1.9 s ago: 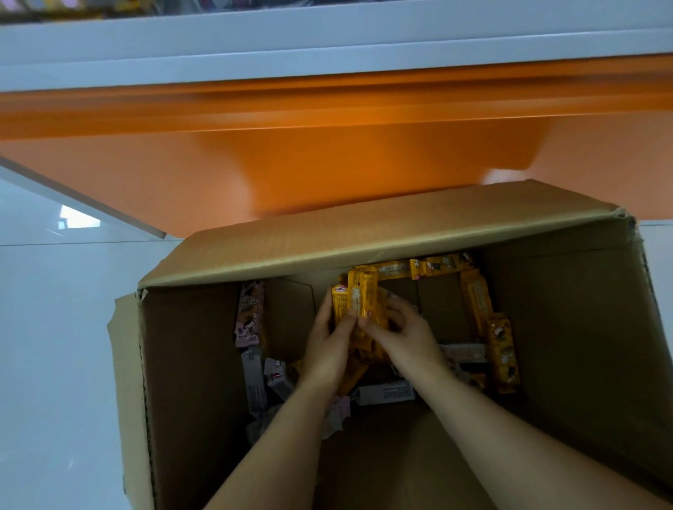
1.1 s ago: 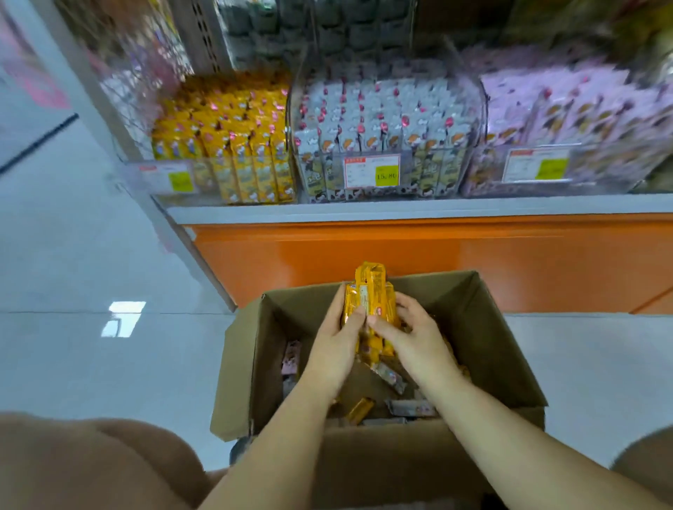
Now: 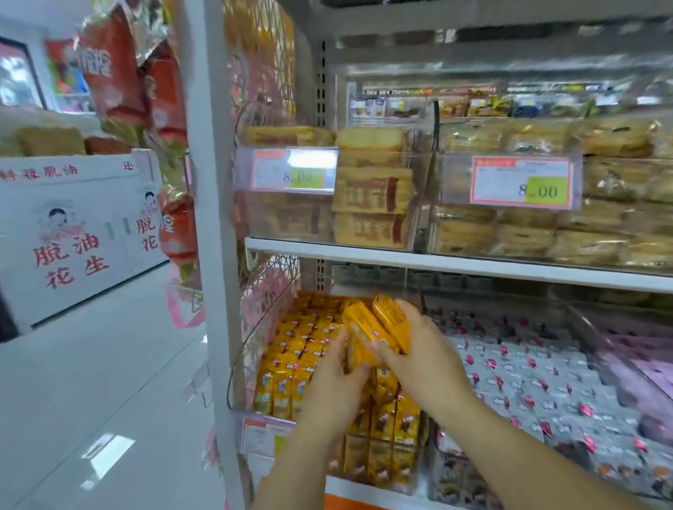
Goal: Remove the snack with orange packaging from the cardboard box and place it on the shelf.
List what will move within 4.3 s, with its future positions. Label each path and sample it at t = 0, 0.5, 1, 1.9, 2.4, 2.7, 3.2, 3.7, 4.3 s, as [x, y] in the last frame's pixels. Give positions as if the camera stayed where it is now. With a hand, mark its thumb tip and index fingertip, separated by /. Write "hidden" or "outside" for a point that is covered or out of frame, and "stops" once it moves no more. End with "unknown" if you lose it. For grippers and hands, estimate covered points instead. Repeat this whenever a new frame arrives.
bunch of orange snack packs: [374, 330] [326, 351] [310, 356] [306, 351] [269, 350] [273, 366] [285, 397] [337, 351] [274, 373]
left hand: [370, 354]/[358, 312] [307, 349]/[317, 337] [256, 407]/[256, 382] [282, 377]/[276, 325] [246, 365]/[263, 354] [241, 375]/[255, 355] [261, 394]/[271, 374] [263, 373]/[271, 354] [260, 377]/[258, 350]
right hand: [372, 335]/[394, 292] [342, 339]/[337, 297] [303, 367]/[299, 325] [311, 340]/[310, 326] [268, 349]/[266, 327] [265, 348]/[273, 330] [293, 372]/[304, 346] [343, 364]/[335, 326] [293, 364]/[296, 334]

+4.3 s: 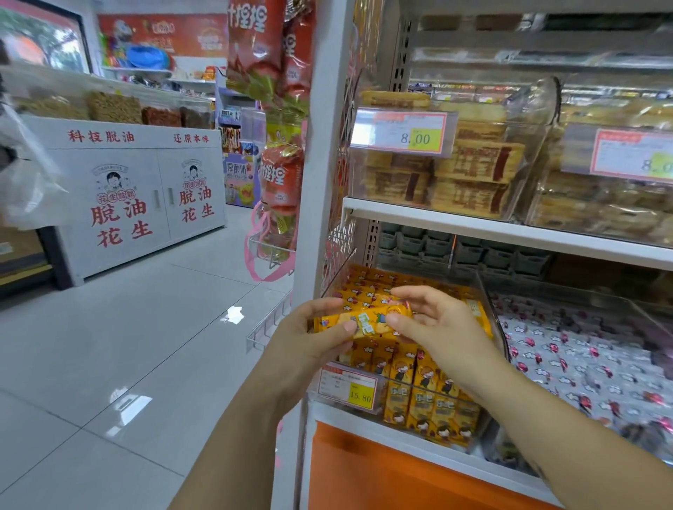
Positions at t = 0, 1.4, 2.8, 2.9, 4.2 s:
bunch of orange snack packs: [364, 322] hidden [337, 315] [334, 328] [349, 338]
left hand: [354, 322]/[345, 302] [341, 324]/[348, 318] [315, 301]/[321, 298] [316, 299]/[321, 296] [307, 336]/[314, 333]
right hand: [383, 315]/[387, 289] [468, 330]/[461, 315] [357, 323]/[361, 299] [343, 340]/[344, 309] [339, 330]/[333, 302]

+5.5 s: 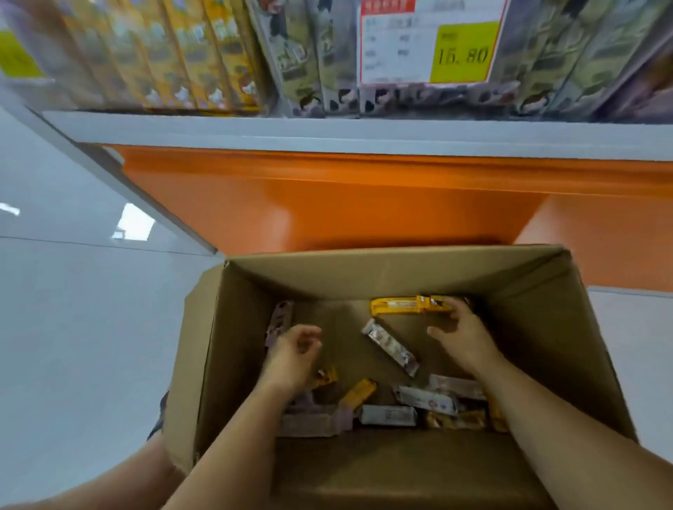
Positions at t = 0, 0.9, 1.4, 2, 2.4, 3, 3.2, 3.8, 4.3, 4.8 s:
orange snack pack: [322, 378] [329, 373] [365, 322] [409, 332] [401, 331] [388, 324] [389, 324] [387, 315] [395, 340] outside
orange snack pack: [357, 394] [352, 391] [416, 312] [422, 300] [416, 295] [406, 285] [406, 286] [413, 280] [430, 291] hidden
orange snack pack: [440, 304] [440, 304] [440, 304] [461, 303] [456, 295] [450, 281] [451, 282] [464, 276] [508, 273] hidden
orange snack pack: [395, 305] [395, 305] [410, 303] [429, 300] [424, 295] [416, 286] [416, 286] [425, 281] [446, 282] hidden
left hand: [317, 338]/[323, 327] [326, 377]/[332, 355] [364, 314]/[355, 295] [401, 302]/[392, 306] [394, 301]/[374, 304] [389, 292]/[371, 292] [390, 292]/[380, 294] [391, 293]/[392, 290] [401, 311]/[398, 297] [443, 327]/[435, 281]
right hand: [427, 328]/[441, 297] [370, 378]/[353, 368] [427, 327]/[435, 311] [420, 300]/[436, 299] [420, 292]/[417, 294] [409, 280]/[424, 282] [405, 280]/[427, 284] [413, 276]/[452, 284] [427, 274]/[477, 276] [550, 175]/outside

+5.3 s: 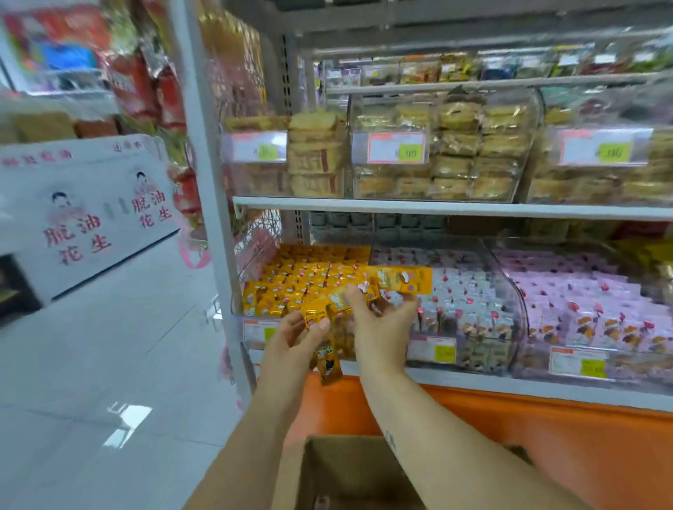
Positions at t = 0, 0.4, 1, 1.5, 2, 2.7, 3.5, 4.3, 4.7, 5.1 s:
orange snack pack: [323, 345] [294, 295] [290, 285] [284, 286] [304, 281] [318, 292] [335, 306] stops
orange snack pack: [347, 297] [307, 272] [308, 268] [303, 273] [290, 268] stops
orange snack pack: [403, 280] [341, 261] [333, 262] [326, 263] stops
orange snack pack: [364, 289] hidden hidden hidden [343, 277] [347, 308] [347, 308] hidden hidden hidden
left hand: [331, 312]/[311, 304] [291, 263]/[288, 263] [290, 255]/[285, 259] [285, 260]/[283, 259] [301, 272]/[288, 264] [311, 304]/[304, 295] [321, 302]/[326, 282] [316, 301]/[323, 298] [318, 316]/[325, 291] [319, 319]/[324, 294]
right hand: [349, 285]/[376, 281] [314, 259]/[332, 261] [315, 272]/[313, 257] [302, 283]/[291, 262] [336, 284]/[343, 258] [335, 282]/[339, 262] [326, 293]/[322, 285] [326, 300]/[321, 289] [334, 309]/[321, 290] [331, 315]/[320, 290]

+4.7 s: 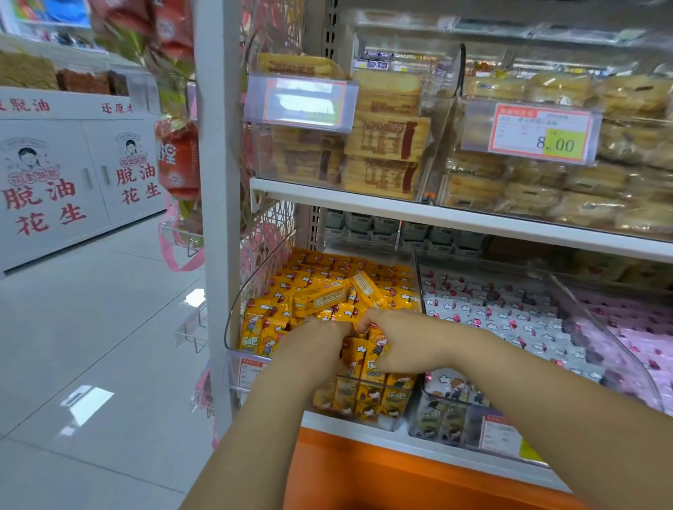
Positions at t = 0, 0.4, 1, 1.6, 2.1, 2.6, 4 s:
orange snack pack: [321, 298] [321, 298] [321, 298] [321, 298] [322, 290] [337, 285] [333, 331]
orange snack pack: [368, 290] [368, 290] [368, 290] [368, 290] [371, 284] [385, 314] [360, 325]
left hand: [346, 361]/[357, 325] [347, 366]/[353, 328] [346, 354]/[355, 323] [345, 334]/[356, 317] [321, 299]/[308, 278] [324, 315]/[320, 319] [330, 354]/[323, 293]
right hand: [375, 358]/[354, 325] [369, 366]/[352, 324] [356, 360]/[354, 316] [385, 322]/[374, 309] [380, 296]/[377, 270] [389, 319]/[403, 303] [341, 345]/[339, 282]

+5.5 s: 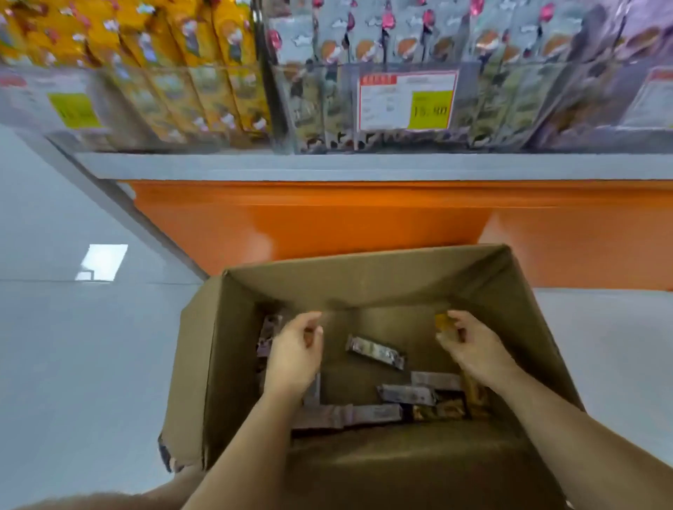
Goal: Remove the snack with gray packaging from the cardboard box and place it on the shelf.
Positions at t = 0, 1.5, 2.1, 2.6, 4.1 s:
orange snack pack: [447, 326] [431, 355] stops
gray snack pack: [375, 351] [375, 351] [375, 351] [375, 351] [373, 337]
gray snack pack: [407, 394] [370, 382] [363, 389] hidden [371, 382]
gray snack pack: [312, 390] [324, 407] [324, 395] [324, 411] [352, 352]
gray snack pack: [313, 419] [313, 419] [326, 410] [321, 365] [321, 365]
gray snack pack: hidden [264, 404] hidden hidden [323, 369]
left hand: [318, 324]/[318, 309] [323, 399]/[315, 391] [313, 421]/[315, 403] [289, 390]/[281, 367] [320, 362]/[308, 325]
right hand: [436, 335]/[443, 314] [371, 387]/[375, 345] [359, 389]/[358, 364] [330, 405]/[315, 383] [373, 394]/[367, 324]

